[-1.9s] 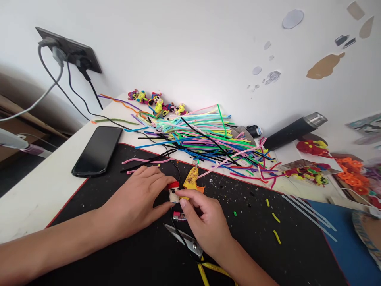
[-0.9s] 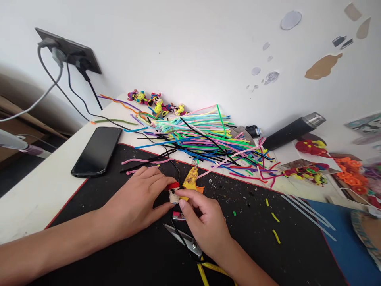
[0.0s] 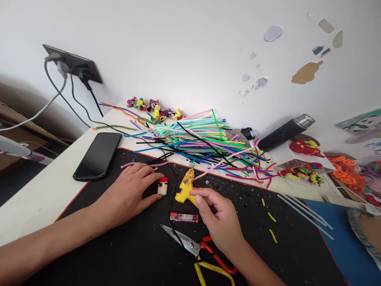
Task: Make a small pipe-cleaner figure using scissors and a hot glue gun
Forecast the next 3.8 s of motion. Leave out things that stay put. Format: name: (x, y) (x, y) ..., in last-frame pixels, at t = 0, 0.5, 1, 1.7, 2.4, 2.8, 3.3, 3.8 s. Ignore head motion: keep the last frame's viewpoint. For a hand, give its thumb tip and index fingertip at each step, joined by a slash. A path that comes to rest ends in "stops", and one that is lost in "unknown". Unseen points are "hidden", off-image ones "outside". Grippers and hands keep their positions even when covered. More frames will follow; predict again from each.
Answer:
yellow hot glue gun: (186, 189) (186, 189) (186, 189) (219, 179) (207, 184) (210, 182) (224, 174) (229, 186)
long pink pipe cleaner: (223, 161) (223, 161) (223, 161) (223, 161) (223, 161) (223, 161) (203, 176) hidden
left hand: (162, 192)/(165, 178) (163, 191)/(165, 175) (162, 198)/(163, 171) (158, 200)/(166, 188) (191, 257)/(208, 238) (156, 200)/(166, 188) (181, 204)/(193, 208) (179, 158)/(183, 159)
right hand: (197, 196)/(188, 196) (222, 193)/(215, 193) (193, 212)/(197, 188) (223, 186)/(215, 186) (214, 192)/(209, 207) (216, 183)/(202, 190) (224, 177)/(213, 181) (224, 186)/(212, 190)

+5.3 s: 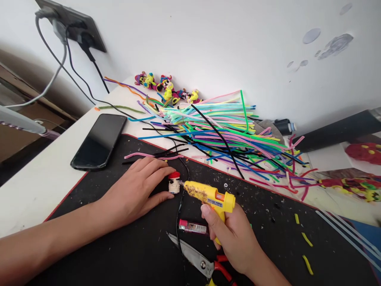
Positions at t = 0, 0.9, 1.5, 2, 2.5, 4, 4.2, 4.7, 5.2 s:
yellow hot glue gun: (213, 199) (212, 199) (213, 201) (232, 206) (214, 213) (196, 214) stops
tiny black pipe-cleaner piece: hidden hidden hidden hidden hidden (248, 198) (268, 230) (216, 232) (196, 212)
left hand: (173, 192)/(176, 173) (173, 192)/(175, 173) (172, 191)/(175, 173) (171, 194)/(175, 172) (234, 195)/(236, 186) (245, 200)/(242, 201) (277, 241)/(255, 229) (226, 247)/(208, 241) (172, 200)/(169, 172)
right hand: (203, 204)/(210, 231) (201, 204)/(210, 229) (201, 204)/(212, 232) (212, 207)/(207, 202) (204, 223)/(210, 200) (279, 274)/(265, 283) (286, 266)/(268, 270) (220, 239)/(213, 239) (198, 215)/(197, 222)

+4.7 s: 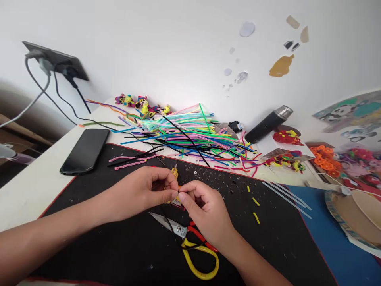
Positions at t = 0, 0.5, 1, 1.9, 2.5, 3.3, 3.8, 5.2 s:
small pipe-cleaner figure head with red cap: hidden (148, 172) (153, 175) (153, 178) (151, 177) (152, 178) stops
tiny black pipe-cleaner piece: (178, 191) (166, 183) (163, 179) (157, 178) stops
left hand: (182, 194)/(174, 198) (147, 177)/(146, 163) (153, 182)/(152, 167) (151, 183)/(153, 170) (151, 180)/(152, 169) (151, 180)/(154, 170) (151, 183)/(153, 172) (152, 186)/(153, 173)
right hand: (180, 194)/(178, 199) (166, 184)/(167, 191) (163, 178)/(164, 186) (157, 179)/(159, 185) (158, 179)/(159, 185) (157, 179)/(159, 186) (157, 180)/(162, 188) (159, 183)/(164, 190)

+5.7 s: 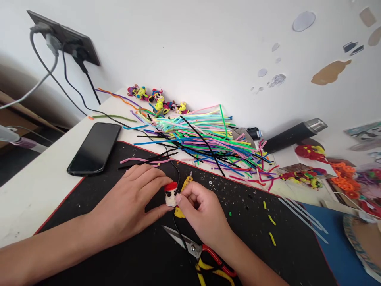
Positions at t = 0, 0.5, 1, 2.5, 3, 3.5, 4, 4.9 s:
right hand: (177, 197)/(182, 206) (180, 194)/(183, 202) (182, 194)/(180, 197) (181, 198)/(179, 201) (181, 197)/(181, 201) stops

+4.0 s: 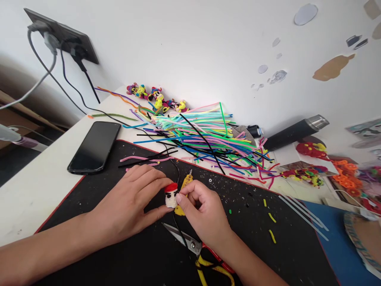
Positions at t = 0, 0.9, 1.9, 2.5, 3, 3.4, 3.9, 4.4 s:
small pipe-cleaner figure head with red cap: (171, 195) (171, 194) (172, 196) (172, 196) (172, 196) (169, 183) (179, 183) (216, 174)
tiny black pipe-cleaner piece: (175, 195) (176, 192) (177, 194) (176, 195) (176, 195) (172, 182) (182, 182) hidden
left hand: (168, 203)/(173, 187) (169, 201)/(172, 185) (170, 202)/(173, 186) (170, 202)/(172, 187) (170, 201)/(172, 186) (170, 193)/(169, 174) (178, 192)/(179, 173) (215, 184)/(214, 165)
right hand: (179, 195)/(181, 201) (178, 195)/(181, 201) (178, 195)/(182, 202) (177, 197)/(181, 204) (178, 196)/(181, 203) (193, 183)/(197, 192) (210, 178)/(206, 183) (240, 182)/(216, 174)

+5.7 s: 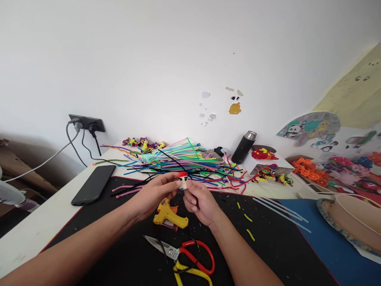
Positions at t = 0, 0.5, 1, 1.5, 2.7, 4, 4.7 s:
small pipe-cleaner figure head with red cap: (183, 180) (181, 181) (183, 180) (180, 181) (180, 183) (147, 193) (147, 193)
left hand: (186, 184)/(182, 183) (184, 182)/(181, 183) (185, 186)/(185, 172) (183, 189)/(184, 175) (182, 188)/(183, 176) (150, 198)/(150, 190) (149, 198)/(151, 187)
right hand: (187, 181)/(189, 192) (184, 182)/(186, 192) (187, 181)/(187, 190) (184, 182)/(185, 193) (183, 182)/(184, 194) (178, 186)/(176, 193) (175, 189)/(174, 195)

